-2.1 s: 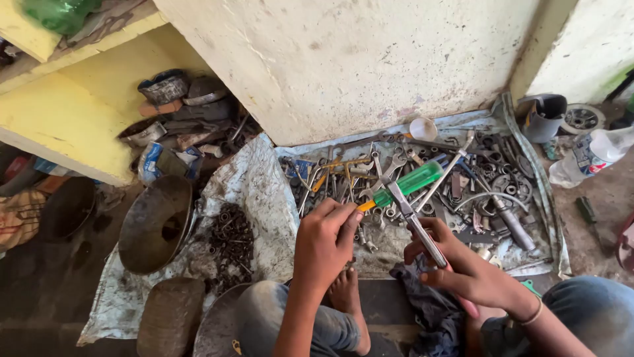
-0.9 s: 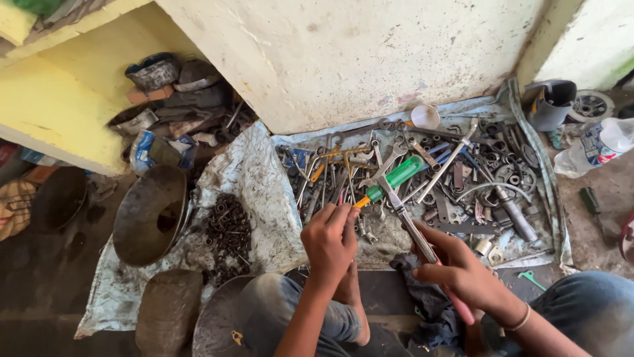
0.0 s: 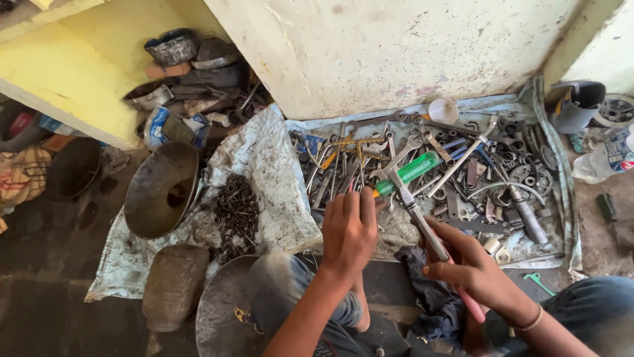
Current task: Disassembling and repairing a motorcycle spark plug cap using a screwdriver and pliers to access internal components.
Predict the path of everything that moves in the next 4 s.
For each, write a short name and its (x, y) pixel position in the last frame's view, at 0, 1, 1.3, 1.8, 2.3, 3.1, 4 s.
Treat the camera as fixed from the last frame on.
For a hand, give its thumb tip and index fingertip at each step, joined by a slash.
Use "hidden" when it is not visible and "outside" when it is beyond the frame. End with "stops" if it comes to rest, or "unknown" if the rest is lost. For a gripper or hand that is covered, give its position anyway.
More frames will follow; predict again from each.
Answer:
green-handled screwdriver: (396, 180) (392, 212) (410, 247) (389, 229) (383, 228) (398, 180) (396, 180)
red-handled pliers: (434, 243) (432, 248) (444, 262) (424, 260) (407, 289) (414, 199) (418, 221)
left hand: (375, 200)/(365, 189) (373, 239)/(378, 261) (383, 266)/(388, 298) (373, 255)/(371, 269) (369, 246)/(356, 241) (383, 200)/(374, 199) (378, 199)/(363, 192)
right hand: (429, 272)/(422, 223) (452, 287)/(422, 230) (452, 277)/(426, 235) (426, 289)/(416, 237) (397, 296)/(403, 300) (603, 183)/(555, 177) (409, 217)/(422, 222)

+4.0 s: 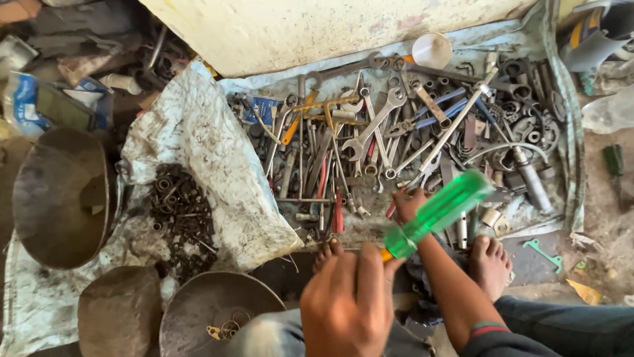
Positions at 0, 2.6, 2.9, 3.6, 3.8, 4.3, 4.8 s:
green-handled screwdriver: (426, 221) (457, 247) (448, 273) (452, 269) (455, 280) (499, 309) (456, 245)
red-handled pliers: (404, 195) hidden (473, 305) (473, 297) (486, 319) (512, 346) outside
left hand: (397, 257)/(371, 246) (440, 284)/(423, 290) (417, 311)/(397, 308) (417, 331)/(421, 313) (418, 326)/(422, 311) outside outside/(566, 332)

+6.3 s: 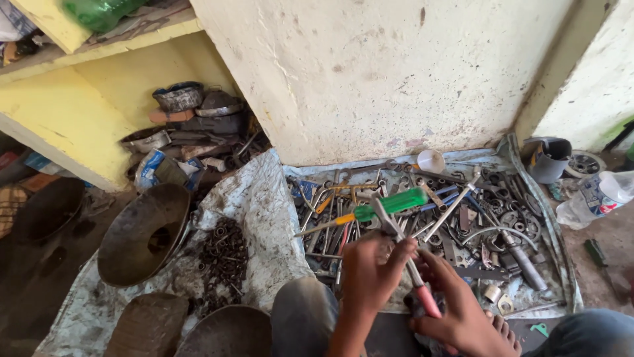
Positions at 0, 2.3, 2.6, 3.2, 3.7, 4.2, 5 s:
green-handled screwdriver: (374, 209) (377, 231) (383, 241) (383, 245) (387, 251) (392, 248) (393, 245)
red-handled pliers: (408, 260) hidden (435, 297) (443, 296) (436, 293) (442, 291) (448, 302)
left hand: (401, 241)/(399, 244) (369, 246)/(356, 230) (370, 256)/(362, 236) (369, 256)/(367, 237) (364, 258)/(371, 245) (372, 255)/(376, 248) (370, 254)/(376, 244)

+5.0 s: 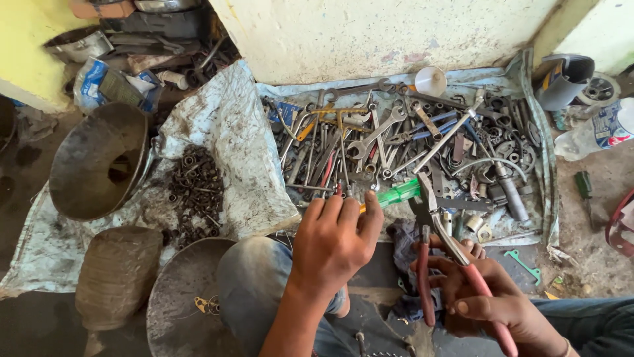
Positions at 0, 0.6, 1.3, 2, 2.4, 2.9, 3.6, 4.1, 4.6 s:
green-handled screwdriver: (390, 196) (392, 195) (390, 190) (393, 198) (406, 203) (405, 204) (406, 196) (409, 206) (520, 167)
red-handled pliers: (448, 253) (450, 250) (453, 248) (446, 257) (442, 258) (438, 264) (443, 256) (459, 271) (539, 255)
left hand: (360, 208)/(368, 196) (361, 217)/(354, 177) (367, 207)/(362, 179) (356, 210)/(368, 191) (373, 217)/(385, 199) (380, 219)/(386, 203) (368, 220)/(376, 205) (379, 231)/(381, 227) (315, 212)/(318, 208)
right hand: (466, 308)/(463, 313) (456, 297)/(460, 301) (463, 294)/(461, 299) (474, 311)/(451, 304) (466, 311)/(445, 299) (444, 274)/(417, 264) (457, 298)/(426, 259) (468, 316)/(450, 255) (521, 310)/(494, 246)

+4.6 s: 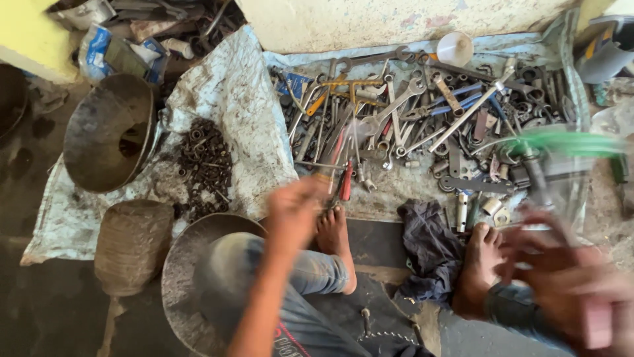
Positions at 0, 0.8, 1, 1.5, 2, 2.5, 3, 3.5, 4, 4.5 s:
green-handled screwdriver: (550, 143) (469, 181) (478, 179) (499, 177) (490, 183) (465, 200) (446, 209) (447, 200) (468, 172) (448, 164)
red-handled pliers: (560, 238) (498, 249) (501, 247) (520, 244) (514, 252) (494, 266) (467, 271) (480, 267) (488, 218) (456, 192)
left hand: (324, 185)/(327, 180) (383, 206)/(378, 201) (393, 204)/(386, 197) (393, 210)/(387, 199) (388, 209)/(379, 207) (396, 219)/(386, 215) (404, 226)/(391, 225) (409, 222)/(400, 210) (369, 184)/(345, 151) (367, 180)/(345, 152)
right hand: (533, 292)/(510, 226) (520, 317)/(463, 236) (520, 319)/(461, 235) (536, 319)/(475, 233) (517, 313)/(486, 238) (491, 323)/(472, 261) (461, 341)/(444, 275) (477, 327)/(461, 253) (467, 270)/(505, 204) (436, 225)/(469, 192)

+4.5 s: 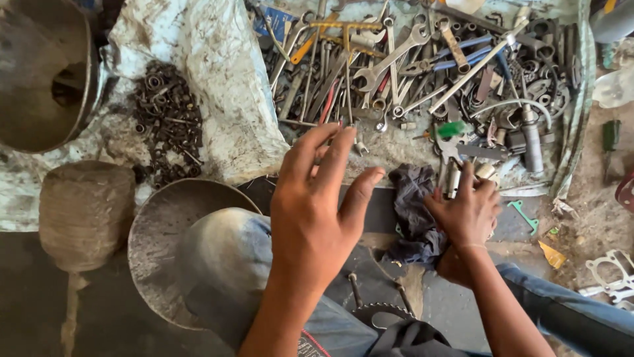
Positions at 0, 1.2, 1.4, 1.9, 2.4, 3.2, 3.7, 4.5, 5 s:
green-handled screwdriver: (444, 131) (443, 128) (449, 134) (475, 96) (486, 97) (444, 132) (451, 128) (447, 129) (440, 133)
red-handled pliers: (451, 161) (444, 159) (451, 162) (484, 159) (486, 140) (449, 170) (455, 170) (452, 170) (472, 206)
left hand: (377, 167)/(349, 130) (393, 174)/(369, 136) (392, 173)/(369, 136) (386, 170)/(363, 133) (366, 163)/(341, 128) (369, 157)/(342, 116) (370, 158)/(342, 119) (381, 167)/(358, 118) (392, 155)/(384, 132)
right hand: (428, 196)/(464, 161) (426, 189)/(455, 165) (437, 188)/(450, 174) (478, 200)/(461, 150) (454, 184)/(500, 144) (441, 192)/(440, 182) (446, 188)/(445, 168) (445, 192)/(453, 174) (484, 259)/(454, 207)

